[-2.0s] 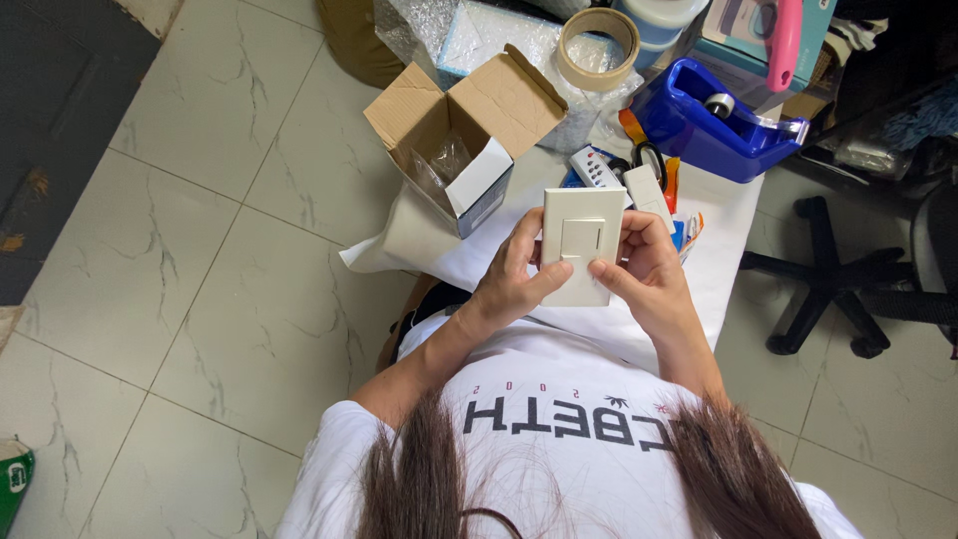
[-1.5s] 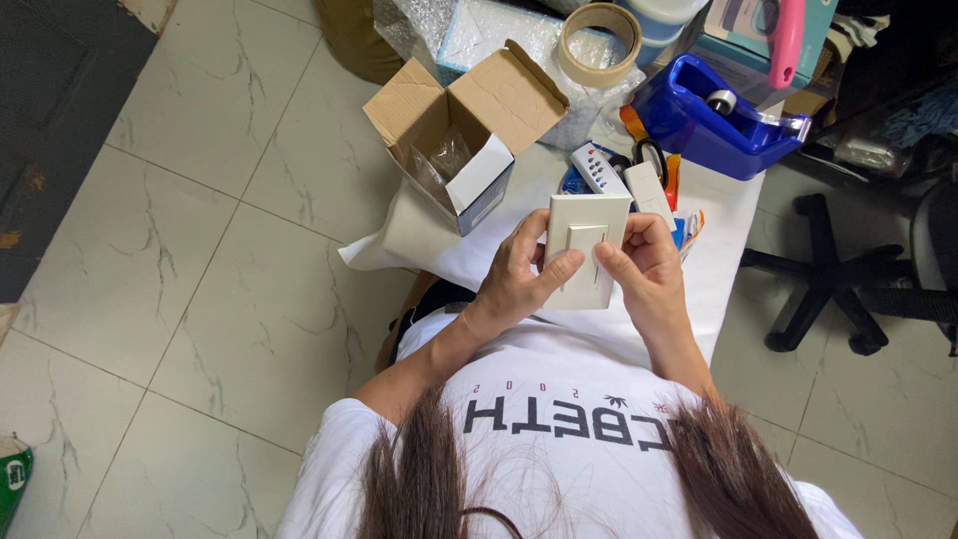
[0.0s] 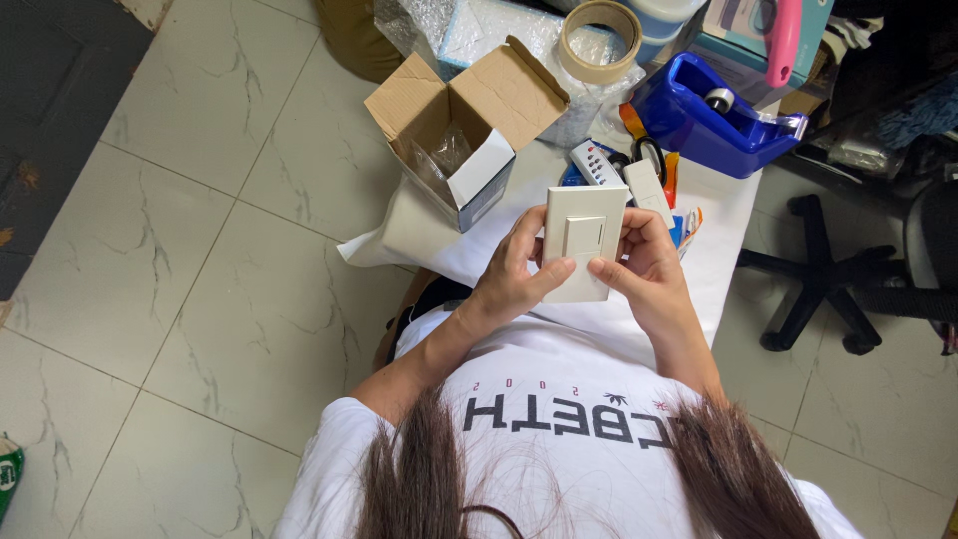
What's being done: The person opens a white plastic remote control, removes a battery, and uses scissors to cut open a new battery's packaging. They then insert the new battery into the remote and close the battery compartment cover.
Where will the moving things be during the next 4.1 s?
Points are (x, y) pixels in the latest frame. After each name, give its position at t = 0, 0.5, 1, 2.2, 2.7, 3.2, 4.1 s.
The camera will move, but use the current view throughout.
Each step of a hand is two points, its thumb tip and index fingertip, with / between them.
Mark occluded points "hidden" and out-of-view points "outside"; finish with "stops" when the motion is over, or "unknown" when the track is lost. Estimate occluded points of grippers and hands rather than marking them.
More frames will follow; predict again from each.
right hand: (593, 263)/(610, 218) (587, 268)/(603, 223) (609, 239)/(616, 220) (592, 263)/(610, 219) (594, 265)/(609, 220) (603, 248)/(613, 228) (604, 246)/(614, 224)

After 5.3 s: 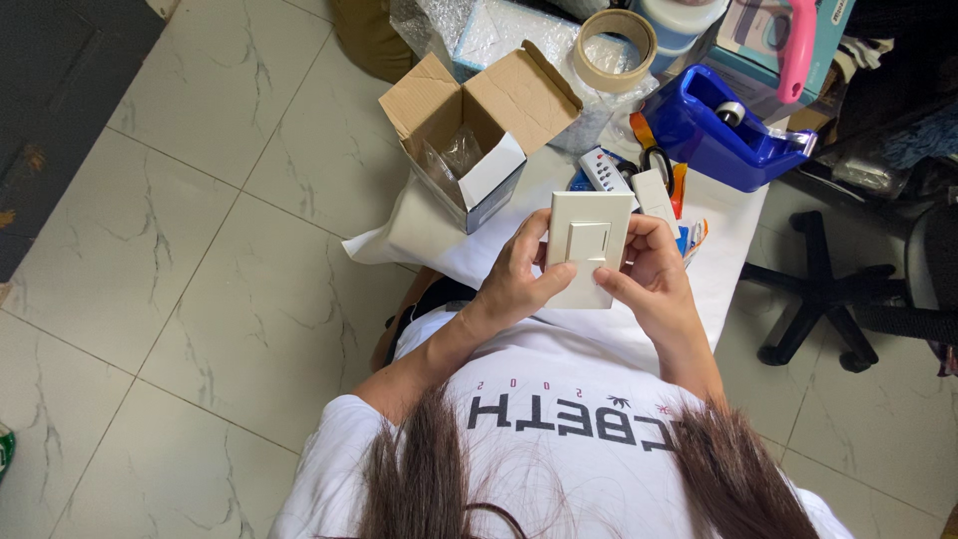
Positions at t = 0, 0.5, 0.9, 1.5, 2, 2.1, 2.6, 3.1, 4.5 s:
left hand: (569, 268)/(568, 217) (572, 248)/(569, 223) (577, 265)/(576, 224) (570, 270)/(568, 219) (573, 250)/(569, 223) (574, 251)/(572, 225) (579, 277)/(573, 223) (576, 261)/(569, 224) (576, 258)/(569, 225)
right hand: (597, 274)/(615, 228) (595, 272)/(611, 228) (612, 252)/(621, 231) (598, 275)/(613, 230) (596, 271)/(611, 230) (598, 267)/(613, 232) (611, 250)/(621, 232) (593, 276)/(613, 228) (595, 276)/(611, 231)

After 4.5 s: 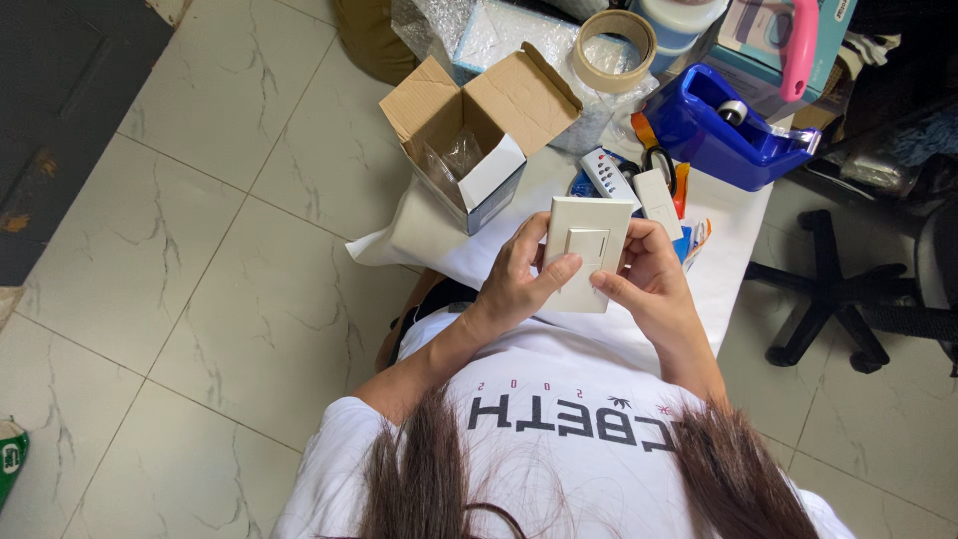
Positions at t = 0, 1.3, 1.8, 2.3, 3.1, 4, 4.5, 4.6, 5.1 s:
white rocker light switch plate: (585, 253) (592, 255) (595, 257) (587, 251) (582, 253) (592, 255) (584, 250) (582, 249) (550, 234)
left hand: (575, 258)/(569, 225) (576, 271)/(575, 224) (578, 275)/(575, 223) (570, 267)/(569, 220) (569, 251)/(567, 227) (575, 274)/(573, 220) (568, 268)/(565, 218) (568, 268)/(564, 218) (563, 267)/(526, 201)
right hand: (595, 277)/(611, 231) (623, 248)/(621, 232) (620, 246)/(623, 232) (596, 271)/(612, 227) (594, 276)/(608, 230) (612, 252)/(618, 230) (591, 277)/(605, 228) (590, 274)/(603, 227) (566, 254)/(585, 218)

